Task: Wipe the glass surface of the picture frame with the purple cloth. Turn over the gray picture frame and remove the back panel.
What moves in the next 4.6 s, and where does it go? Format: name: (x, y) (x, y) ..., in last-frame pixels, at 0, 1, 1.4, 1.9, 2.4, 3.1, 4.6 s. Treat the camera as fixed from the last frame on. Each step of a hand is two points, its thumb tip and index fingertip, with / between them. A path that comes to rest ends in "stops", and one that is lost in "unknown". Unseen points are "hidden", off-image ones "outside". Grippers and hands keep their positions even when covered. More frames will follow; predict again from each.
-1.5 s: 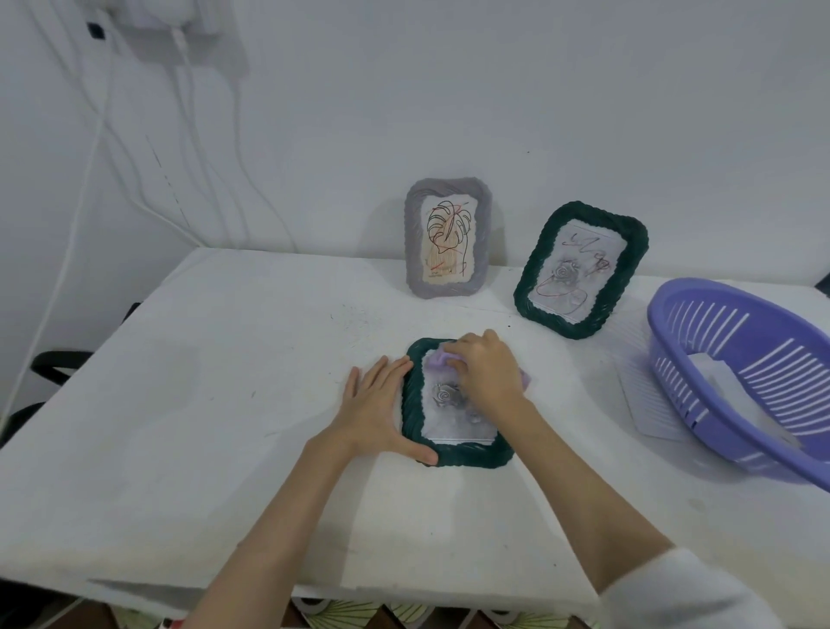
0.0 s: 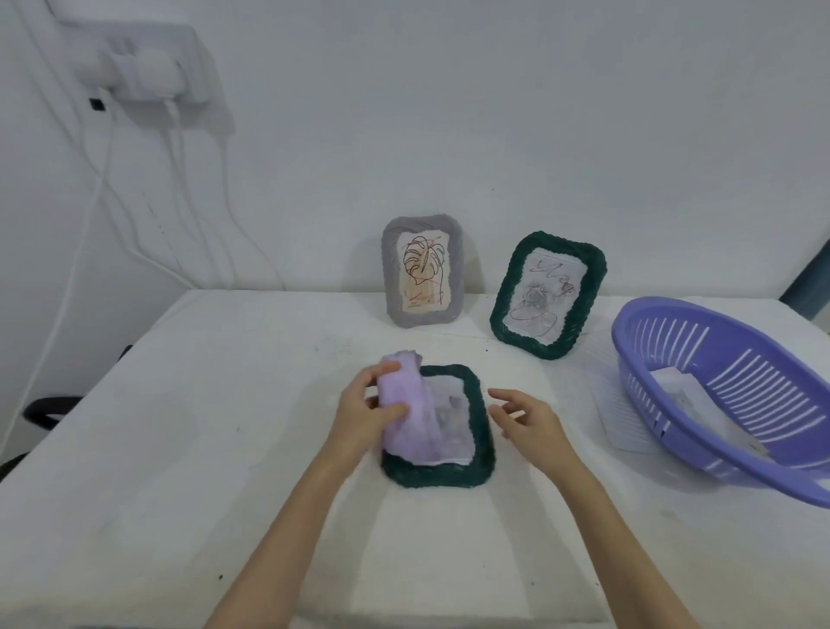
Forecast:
purple cloth: (409, 409) (301, 428) stops
green picture frame with rose drawing: (440, 427) (440, 404) (439, 375) (388, 353) (305, 296) (287, 289) (286, 299)
left hand: (404, 410)/(403, 368) (413, 401)/(397, 366) (404, 380)/(387, 338) (364, 377)/(329, 304) (288, 325)/(254, 264) (278, 321)/(234, 268) (405, 304)/(378, 258)
right hand: (491, 404)/(485, 389) (475, 413)/(499, 365) (473, 382)/(493, 324) (417, 360)/(433, 283) (335, 311)/(337, 244) (314, 298)/(315, 242) (449, 301)/(468, 250)

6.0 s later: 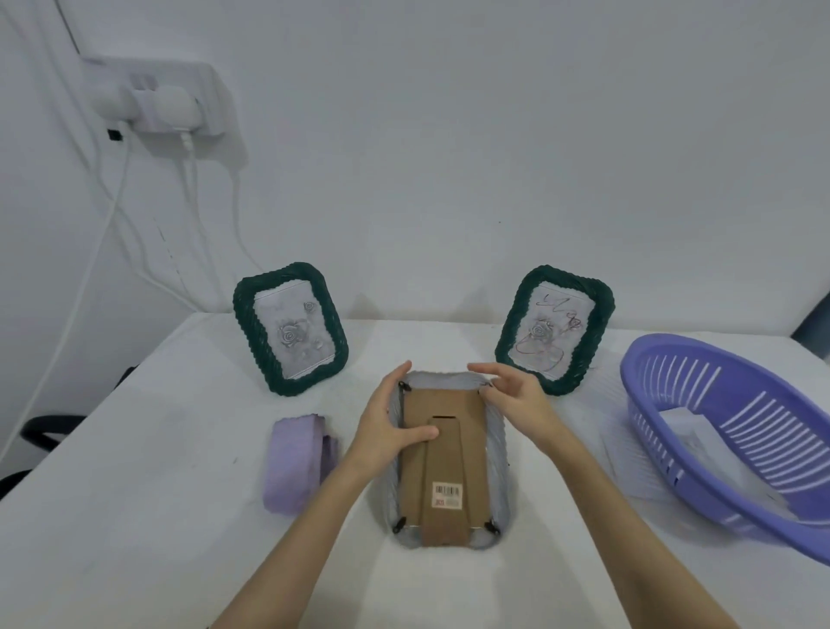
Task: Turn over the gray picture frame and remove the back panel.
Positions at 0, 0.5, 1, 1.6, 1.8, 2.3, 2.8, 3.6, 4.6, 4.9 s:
gray picture frame: (445, 458) (443, 475) (442, 480) (440, 462) stops
brown cardboard back panel: (444, 460) (438, 477) (436, 477) (435, 472) (435, 472) (435, 472) (435, 472) (430, 460) (398, 437) (335, 445)
left hand: (441, 428)/(410, 362) (403, 405)/(405, 394) (403, 416)/(400, 403) (411, 411)/(402, 396) (434, 468)/(405, 415) (433, 536)/(417, 476) (428, 531)/(397, 505) (432, 476)/(417, 448) (399, 487)/(379, 415) (340, 491)/(321, 422)
right hand: (478, 388)/(462, 368) (473, 408)/(463, 398) (465, 420)/(462, 407) (463, 416)/(464, 400) (467, 462)/(473, 428) (457, 550)/(464, 483) (461, 535)/(475, 503) (451, 486)/(459, 456) (460, 451)/(473, 423) (457, 459)/(473, 426)

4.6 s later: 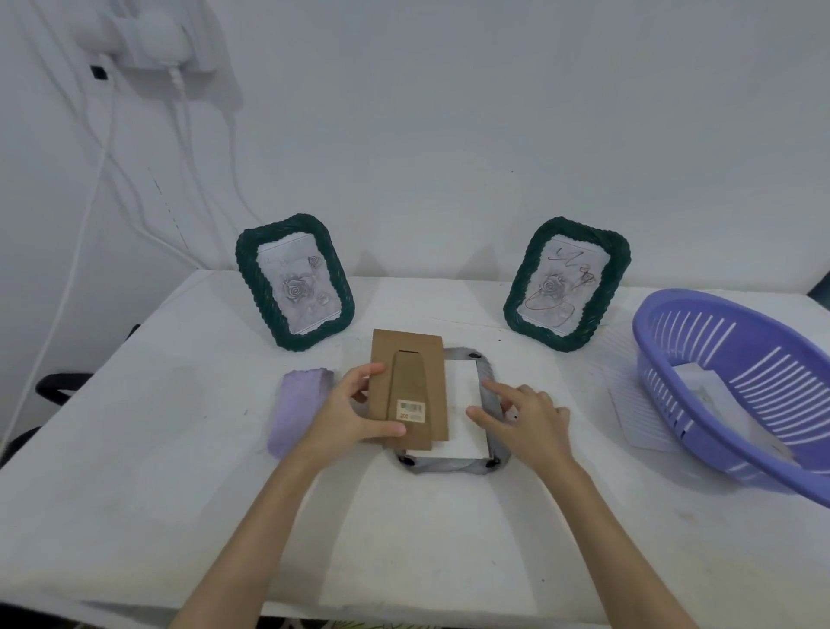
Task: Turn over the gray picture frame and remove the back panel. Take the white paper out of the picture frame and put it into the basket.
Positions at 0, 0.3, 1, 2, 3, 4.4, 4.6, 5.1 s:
brown cardboard back panel: (407, 388) (345, 396) (356, 398) stops
white paper with leaf drawing: (460, 410) (460, 410) (445, 405) (612, 374) (726, 409) stops
white paper with gray drawing: (726, 410) (726, 410) (726, 410) (726, 410) (726, 410) (805, 315) (821, 329) (644, 304)
left hand: (409, 437)/(388, 368) (351, 440)/(330, 375) (418, 418)/(412, 381) (590, 402)/(582, 347) (671, 358)/(637, 339) (727, 307)/(700, 293) (696, 340)/(679, 271) (536, 324)/(538, 302)
right hand: (469, 403)/(482, 377) (465, 411)/(481, 380) (465, 405)/(473, 368) (672, 386)/(666, 354) (705, 385)/(718, 355) (759, 329)/(762, 308) (748, 337)/(756, 313) (593, 354)/(590, 309)

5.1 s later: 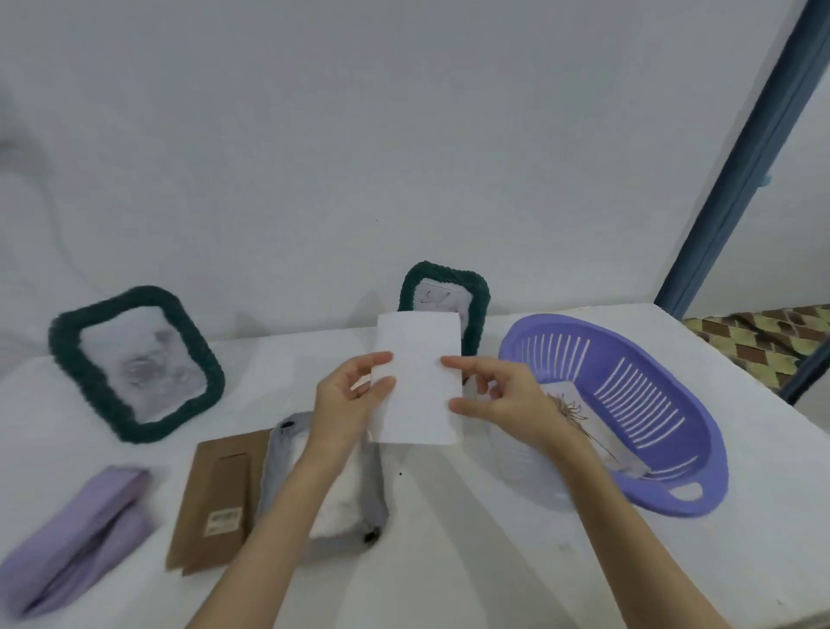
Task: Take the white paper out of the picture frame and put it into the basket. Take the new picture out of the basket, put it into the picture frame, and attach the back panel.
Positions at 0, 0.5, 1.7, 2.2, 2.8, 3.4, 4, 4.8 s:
brown cardboard back panel: (220, 501) (220, 501) (234, 491) (207, 468) (309, 453) (317, 476) (319, 478) (320, 483)
white paper with gray drawing: (418, 377) (272, 479) (205, 539) (149, 599) (149, 599) hidden hidden hidden
left hand: (393, 379)/(392, 356) (295, 484)/(291, 444) (270, 476)/(228, 432) (221, 469)/(176, 462) (285, 441)/(288, 432) (288, 475)/(296, 442) (288, 478)/(294, 443) (292, 504)/(293, 463)
right hand: (450, 401)/(442, 356) (344, 488)/(337, 426) (333, 510)/(335, 457) (334, 506)/(338, 449) (339, 477)/(333, 434) (343, 511)/(337, 455) (343, 508)/(339, 449) (347, 510)/(346, 466)

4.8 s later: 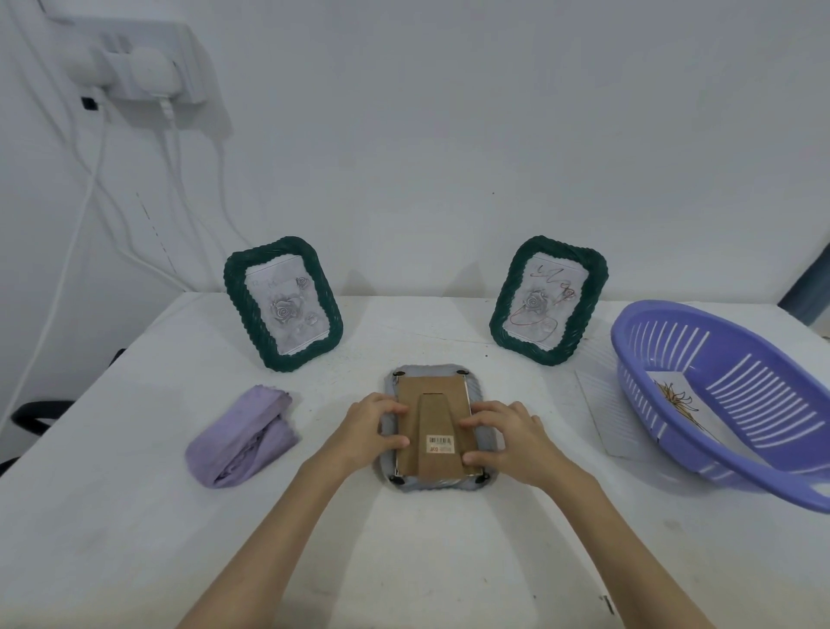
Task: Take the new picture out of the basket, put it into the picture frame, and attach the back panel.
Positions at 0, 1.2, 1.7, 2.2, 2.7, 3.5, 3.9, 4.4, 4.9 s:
left hand: (408, 441)/(406, 407) (439, 431)/(422, 389) (406, 387)/(406, 368) (449, 441)/(432, 398) (450, 461)/(433, 405) (425, 424)/(429, 406) (406, 489)/(412, 423) (413, 485)/(413, 422) (410, 469)/(413, 426)
right hand: (459, 453)/(456, 417) (455, 395)/(454, 364) (455, 395)/(455, 367) (461, 418)/(457, 390) (465, 482)/(462, 439) (446, 463)/(447, 426) stops

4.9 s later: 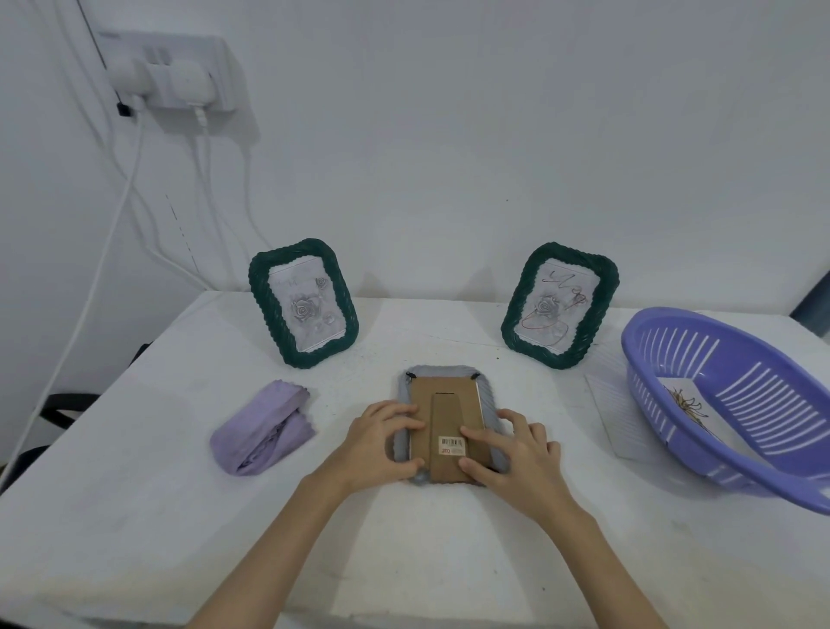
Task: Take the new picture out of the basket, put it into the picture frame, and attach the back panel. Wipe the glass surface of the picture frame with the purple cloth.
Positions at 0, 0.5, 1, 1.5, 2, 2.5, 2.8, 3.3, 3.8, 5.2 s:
purple cloth: (262, 428) (262, 428) (262, 428) (262, 428) (262, 428) (272, 432) (312, 422) (458, 411) (454, 403) (433, 409)
gray picture frame: (447, 424) (452, 418) (463, 388) (452, 414) (443, 439) stops
brown cardboard back panel: (447, 428) (452, 421) (474, 397) hidden hidden hidden hidden hidden hidden hidden
white paper with gray drawing: hidden hidden hidden (457, 406) (446, 431) (444, 433) (444, 433) (444, 433) (434, 436) (434, 435)
left hand: (424, 463)/(426, 423) (423, 421)/(406, 396) (465, 396)/(457, 349) (445, 400)/(422, 347) (443, 424)/(419, 394) (288, 418)/(294, 413) (322, 417)/(333, 395) (415, 391)/(415, 361) (426, 494)/(409, 388) (425, 484)/(403, 386)
right hand: (458, 463)/(460, 428) (474, 429)/(492, 386) (450, 307)/(452, 300) (484, 372)/(482, 341) (469, 415)/(472, 383) (468, 414)/(469, 383) (467, 410)/(471, 373) (460, 411)/(454, 381) (457, 425)/(465, 404) (445, 407)/(434, 393)

